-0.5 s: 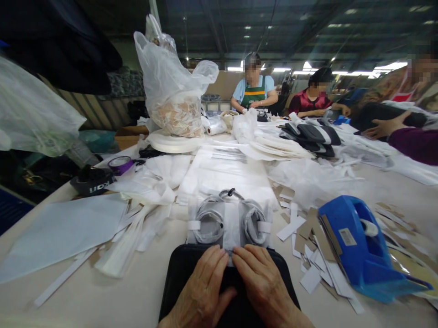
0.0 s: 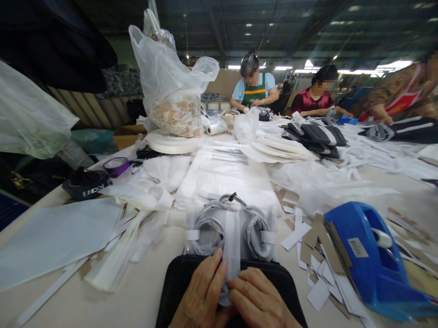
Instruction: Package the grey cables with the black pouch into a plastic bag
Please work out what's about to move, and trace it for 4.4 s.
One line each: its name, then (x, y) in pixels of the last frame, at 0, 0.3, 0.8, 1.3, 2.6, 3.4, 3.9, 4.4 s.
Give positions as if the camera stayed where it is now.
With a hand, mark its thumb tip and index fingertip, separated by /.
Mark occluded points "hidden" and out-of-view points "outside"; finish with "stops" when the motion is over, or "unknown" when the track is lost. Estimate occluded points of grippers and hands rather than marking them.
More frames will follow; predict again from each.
translucent plastic strip: (232, 255) (232, 255) (232, 263) (235, 272) (235, 289) (244, 258) stops
left hand: (227, 298)/(226, 267) (222, 303)/(235, 278) (217, 314)/(234, 296) outside/(239, 294) outside/(241, 289) (237, 310)/(252, 261) (245, 313)/(249, 261) (248, 304)/(249, 261)
right hand: (236, 304)/(230, 304) (233, 309)/(231, 315) (237, 320)/(228, 327) (257, 301)/(244, 284) outside outside outside outside

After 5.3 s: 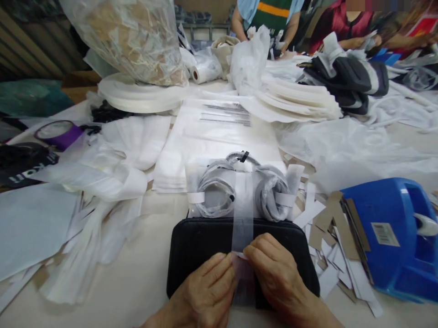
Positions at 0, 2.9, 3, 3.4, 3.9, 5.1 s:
translucent plastic strip: (243, 244) (250, 252) (244, 250) (242, 249) (242, 244) (244, 251)
left hand: (225, 296)/(240, 281) (241, 295)/(256, 281) (239, 295)/(252, 277) (237, 290)/(247, 279) (236, 291)/(249, 275) (242, 304)/(251, 280)

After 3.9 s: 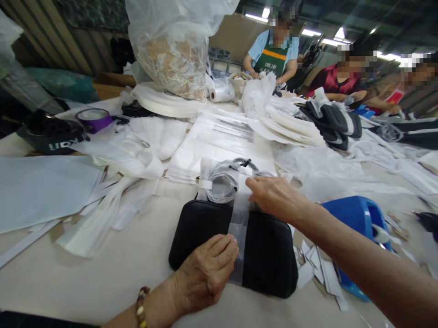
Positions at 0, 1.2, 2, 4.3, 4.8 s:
left hand: (230, 266)/(242, 254) (235, 274)/(244, 255) (235, 275)/(243, 252) unknown
right hand: (254, 197)/(252, 195) (259, 205)/(254, 202) (256, 213)/(247, 214) outside outside

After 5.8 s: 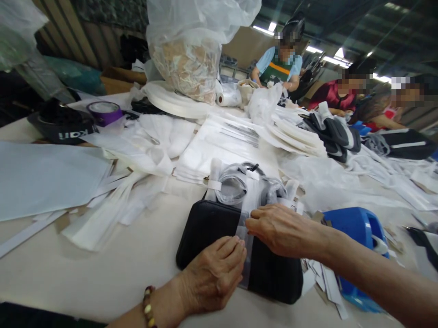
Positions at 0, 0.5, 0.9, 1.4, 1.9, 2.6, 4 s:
black pouch: (240, 251) (240, 251) (240, 251) (240, 251) (240, 251) (240, 251) (291, 256)
coiled grey cables: (250, 187) (250, 187) (250, 187) (250, 187) (250, 187) (250, 187) (286, 197)
translucent plastic strip: (245, 232) (246, 231) (245, 232) (246, 236) (246, 234) (249, 233) (304, 223)
left hand: (242, 274)/(248, 255) (242, 276)/(249, 254) (242, 275)/(248, 256) (241, 274)/(246, 259) (242, 274)/(248, 255) (239, 285)/(247, 282) (305, 275)/(334, 260)
right hand: (256, 228)/(255, 236) (271, 247)/(276, 257) (254, 233)/(259, 236) (244, 219)/(248, 221) (244, 216)/(251, 209) (249, 292)/(236, 264) (325, 299)/(323, 288)

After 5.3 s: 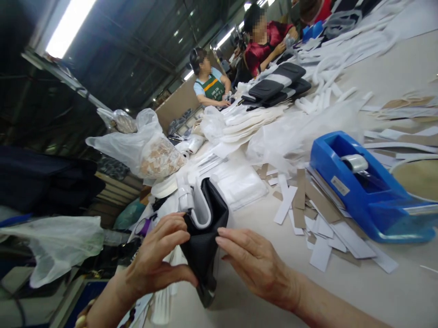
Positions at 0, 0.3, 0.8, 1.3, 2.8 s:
black pouch: (205, 239) (192, 243) (179, 246) (176, 246) (180, 251)
coiled grey cables: (186, 197) (177, 199) (170, 200) (172, 201) (184, 205)
left hand: (200, 284)/(192, 240) (181, 283)/(181, 240) (165, 310)/(163, 251) (167, 280)/(169, 265) (159, 305)/(177, 288)
right hand: (234, 255)/(217, 243) (218, 249)/(201, 240) (187, 248)/(177, 251) (179, 259)/(180, 263) (185, 259)/(176, 265)

